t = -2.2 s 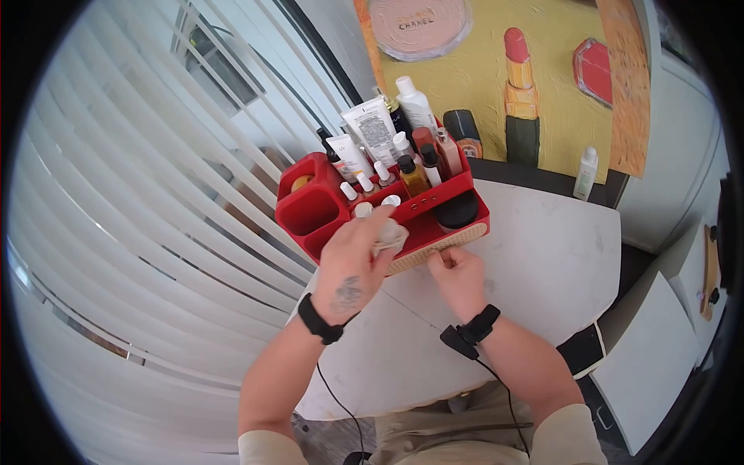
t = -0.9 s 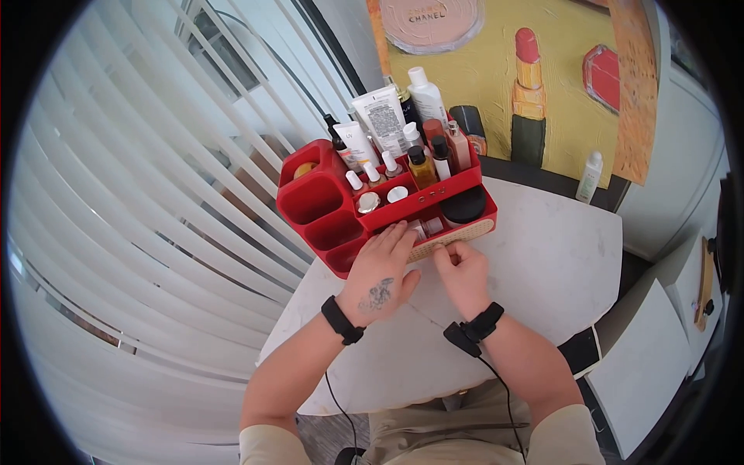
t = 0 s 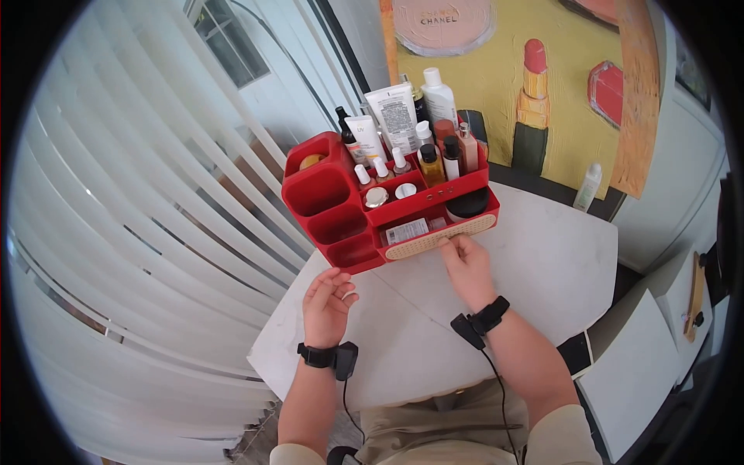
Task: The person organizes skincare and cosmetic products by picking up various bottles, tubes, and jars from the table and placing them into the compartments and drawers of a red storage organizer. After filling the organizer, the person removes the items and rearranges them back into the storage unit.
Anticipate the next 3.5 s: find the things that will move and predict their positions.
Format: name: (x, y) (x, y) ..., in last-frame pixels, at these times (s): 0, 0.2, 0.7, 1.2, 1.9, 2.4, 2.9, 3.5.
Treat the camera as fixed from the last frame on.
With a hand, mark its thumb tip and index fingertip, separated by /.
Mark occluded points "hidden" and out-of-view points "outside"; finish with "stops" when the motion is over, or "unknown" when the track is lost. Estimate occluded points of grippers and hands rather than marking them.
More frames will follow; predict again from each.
red drawer with woven front: (441, 236) (438, 229) (434, 217) stops
left hand: (327, 280)/(336, 271) (324, 290)/(332, 280) (342, 294)/(350, 283) (344, 296)/(353, 285) (342, 295)/(351, 282) (346, 294)/(357, 284) (348, 293)/(359, 285) (342, 292)/(353, 294)
right hand: (443, 243)/(446, 255) (440, 240)/(443, 245) (435, 237)/(434, 234) (441, 239)/(436, 238) (445, 239)/(443, 242) (438, 249)/(431, 240) (439, 252)/(431, 242) (441, 249)/(432, 255)

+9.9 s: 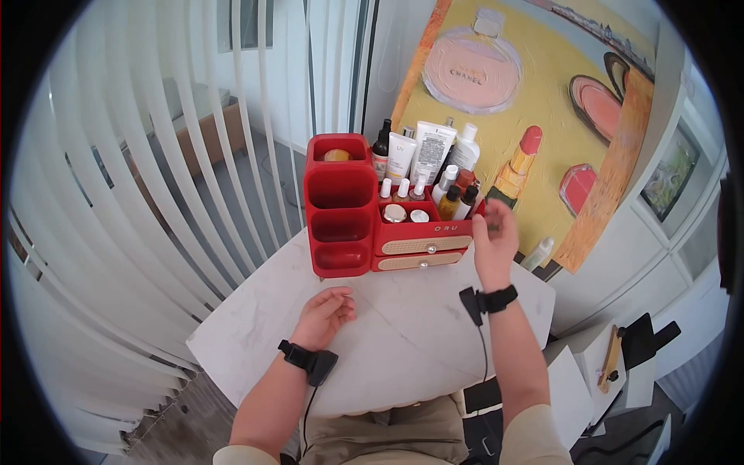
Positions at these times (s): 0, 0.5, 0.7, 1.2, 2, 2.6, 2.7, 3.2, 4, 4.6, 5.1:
brown bottle with black cap: (466, 203) (461, 195) (458, 191) (464, 198) (501, 202) (430, 297) (425, 298) (405, 295) stops
jar with shiny silver lid: (394, 214) (394, 214) (394, 214) (394, 214) (394, 214) (394, 214) (394, 214) (394, 214) (404, 211) (417, 202) (407, 304)
left hand: (339, 298)/(350, 292) (340, 298)/(350, 293) (340, 298)/(350, 293) (341, 298)/(351, 293) (340, 298)/(350, 293) (343, 297)/(353, 292) (344, 298)/(354, 292) (353, 301)/(360, 293) (418, 217)/(403, 208) (420, 200)/(407, 187) (409, 303)/(402, 294)
right hand: (476, 219)/(487, 204) (444, 184)/(462, 162) (447, 188)/(463, 171) (459, 206)/(453, 189) (503, 200)/(521, 180) (430, 284)/(435, 275) (424, 286)/(430, 278) (438, 281)/(434, 278) (442, 284)/(437, 281) stops

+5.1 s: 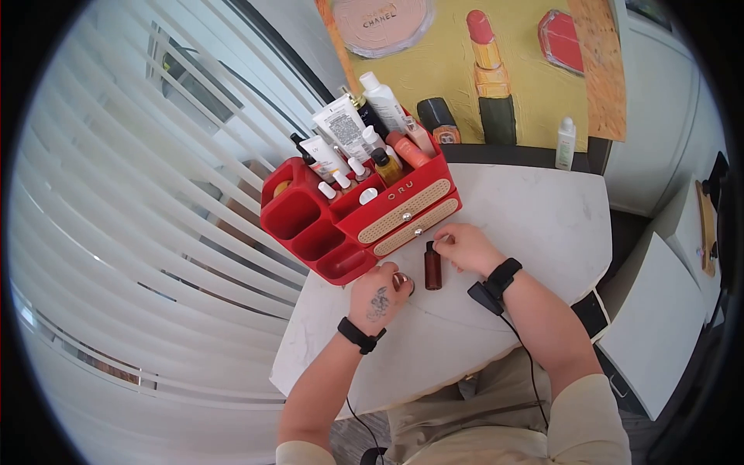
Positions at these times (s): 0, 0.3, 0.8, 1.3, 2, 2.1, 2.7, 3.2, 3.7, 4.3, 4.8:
yellow bottle with black cap: (387, 167) (387, 167) (386, 164) (377, 165) (388, 290) (393, 289) (398, 285) stops
small blue jar with pale lid: (367, 195) (367, 195) (367, 195) (367, 195) (367, 195) (367, 195) (367, 195) (365, 227) (363, 261) (380, 298) (380, 298)
left hand: (405, 282)/(397, 275) (411, 280)/(401, 265) (382, 171)/(365, 142) (370, 162)/(357, 152) (384, 274)/(372, 270) (384, 273)/(374, 268) (360, 211)/(351, 201) (372, 190)/(357, 189) (355, 259)/(349, 255) (350, 289)/(349, 282) (338, 293)/(346, 289)
right hand: (438, 246)/(438, 242) (435, 253)/(434, 240) (440, 248)/(438, 242) (445, 240)/(444, 236) (444, 242)/(442, 239) (443, 242)/(441, 239) (442, 242)/(441, 239) (441, 241)/(442, 237) (442, 241)/(441, 238) (442, 232)/(440, 231) (408, 144)/(419, 119)

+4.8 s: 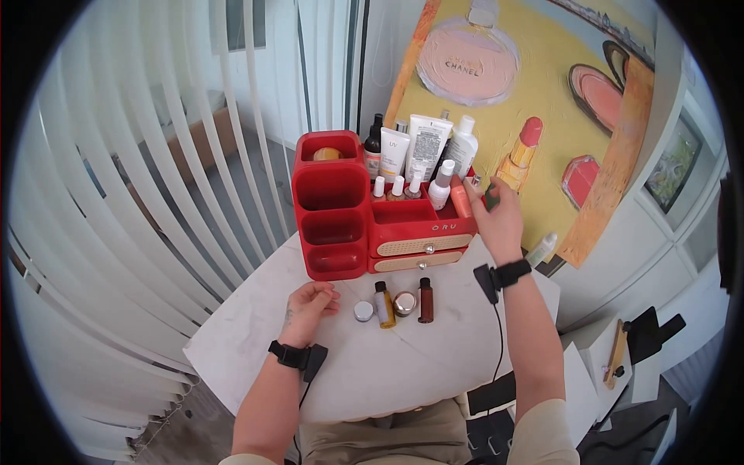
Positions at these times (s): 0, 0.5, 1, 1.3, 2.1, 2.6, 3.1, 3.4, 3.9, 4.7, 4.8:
pale pink perfume bottle: (474, 188) (473, 186) (493, 212) (451, 329) (415, 339) stops
white pump bottle: (441, 186) (441, 186) (441, 186) (441, 186) (441, 186) (440, 183) (445, 194) (441, 188) (440, 183) (353, 307) (368, 307)
coral orange bottle: (460, 198) (460, 198) (460, 198) (460, 198) (460, 198) hidden hidden hidden hidden (453, 296) (443, 296)
left hand: (327, 290)/(333, 289) (324, 291)/(330, 288) (323, 291)/(328, 287) (324, 291)/(329, 287) (325, 290)/(331, 287) (325, 289)/(330, 286) (327, 290)/(332, 287) (392, 260)/(393, 236) (451, 189)/(442, 178) (350, 289)/(350, 296) (367, 291)/(362, 297)
right hand: (478, 197)/(493, 184) (465, 181)/(480, 185) (505, 206)/(506, 209) (460, 319)/(462, 315) (460, 269)/(469, 255) (433, 192)/(450, 176) (441, 210)/(449, 193) (444, 209)/(452, 196) (452, 197)/(450, 196) (454, 297)/(460, 276) (447, 295)/(452, 272)

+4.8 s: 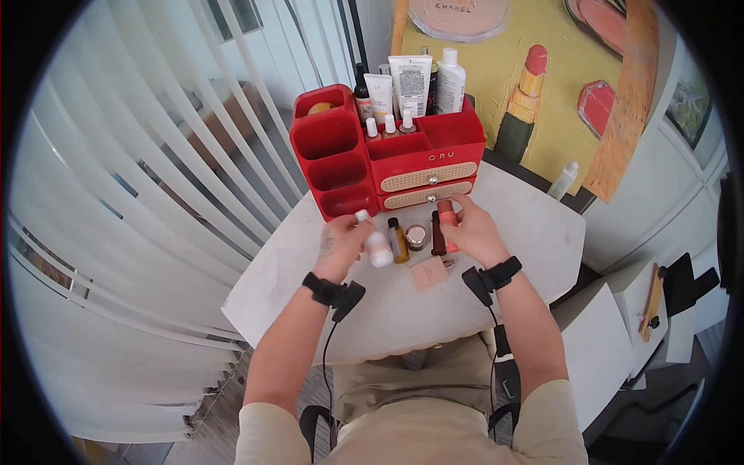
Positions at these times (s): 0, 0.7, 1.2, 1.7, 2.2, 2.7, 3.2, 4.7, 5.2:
white pump bottle: (375, 242) (385, 266) stops
coral orange bottle: (449, 226) (454, 240) stops
round amber jar: (320, 108) (320, 108) (320, 108) (320, 108) (320, 108) hidden hidden (308, 75) (365, 292)
left hand: (369, 224)/(368, 232) (369, 269)/(354, 256) (374, 277)/(354, 258) (368, 288)/(351, 267) (318, 133)/(310, 118) (332, 98)/(322, 100) (335, 100)/(320, 101) (291, 68)/(301, 76) (358, 292)/(357, 273)
right hand: (451, 224)/(456, 201) (461, 223)/(467, 216) (458, 224)/(461, 214) (467, 222)/(464, 217) stops

